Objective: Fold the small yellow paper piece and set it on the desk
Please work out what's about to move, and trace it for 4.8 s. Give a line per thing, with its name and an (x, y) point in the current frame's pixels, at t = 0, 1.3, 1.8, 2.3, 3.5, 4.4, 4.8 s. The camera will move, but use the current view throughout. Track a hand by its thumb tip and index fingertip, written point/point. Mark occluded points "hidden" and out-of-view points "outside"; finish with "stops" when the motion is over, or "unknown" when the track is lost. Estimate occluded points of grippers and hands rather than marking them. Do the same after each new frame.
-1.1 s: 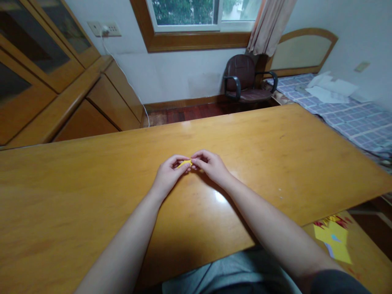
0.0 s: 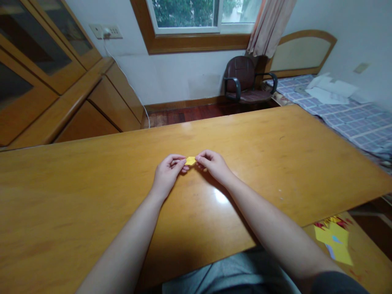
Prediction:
right hand: (196, 158)/(198, 162) (192, 163)/(192, 162) (191, 165)/(193, 158) (193, 163)/(195, 157) (191, 163)/(193, 157) (191, 162)/(192, 156) (194, 160)/(194, 157)

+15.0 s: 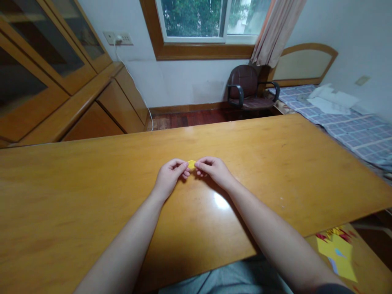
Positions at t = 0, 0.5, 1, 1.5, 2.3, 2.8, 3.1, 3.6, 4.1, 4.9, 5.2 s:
right hand: (194, 164)/(196, 168) (197, 162)/(197, 167) (193, 165)/(196, 170) (195, 163)/(196, 167) (193, 163)/(198, 172) (198, 158)/(199, 171) (204, 152)/(201, 161) (199, 158)/(200, 165) (200, 158)/(201, 166) (196, 163)/(196, 165) (195, 164)/(195, 168)

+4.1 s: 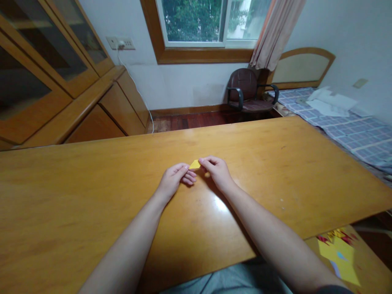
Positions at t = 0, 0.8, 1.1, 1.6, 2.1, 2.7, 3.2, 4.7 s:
left hand: (191, 166)/(192, 172) (186, 164)/(188, 165) (188, 165)/(185, 165) (188, 165)/(188, 167) (188, 165)/(189, 168) (191, 168)/(191, 173) stops
right hand: (201, 159)/(202, 168) (197, 164)/(197, 167) (196, 166)/(196, 169) (195, 167)/(196, 170) (196, 168)/(193, 165) (195, 170)/(192, 168) (195, 170)/(194, 168) (194, 171)/(194, 171)

